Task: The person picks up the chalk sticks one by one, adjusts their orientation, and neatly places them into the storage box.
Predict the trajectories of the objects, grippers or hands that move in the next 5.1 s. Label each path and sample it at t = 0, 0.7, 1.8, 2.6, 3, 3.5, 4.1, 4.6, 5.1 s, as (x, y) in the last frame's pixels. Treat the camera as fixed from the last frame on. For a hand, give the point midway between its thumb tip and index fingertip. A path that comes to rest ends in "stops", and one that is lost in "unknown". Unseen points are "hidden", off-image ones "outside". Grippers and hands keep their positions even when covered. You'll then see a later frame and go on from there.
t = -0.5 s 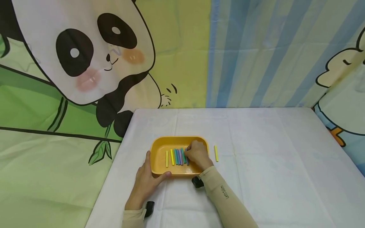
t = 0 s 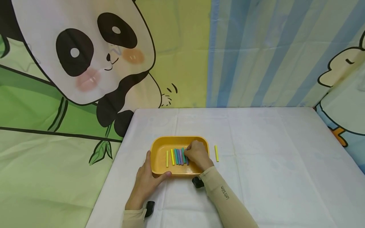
yellow chalk stick: (217, 153) (217, 153) (217, 153) (217, 153) (217, 153) (217, 154) (218, 152) (218, 148) (215, 144)
right hand: (185, 156) (186, 146) (202, 139) (215, 145) (216, 150) (217, 153) (217, 151) (217, 146) (214, 142)

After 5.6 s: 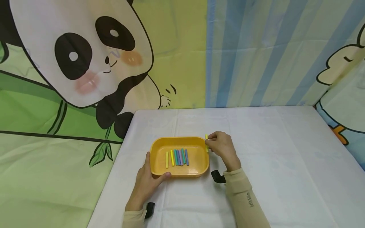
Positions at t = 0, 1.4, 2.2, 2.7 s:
yellow chalk stick: (207, 143) (191, 149) (189, 155) (189, 157)
right hand: (206, 141) (189, 148) (187, 156) (185, 156)

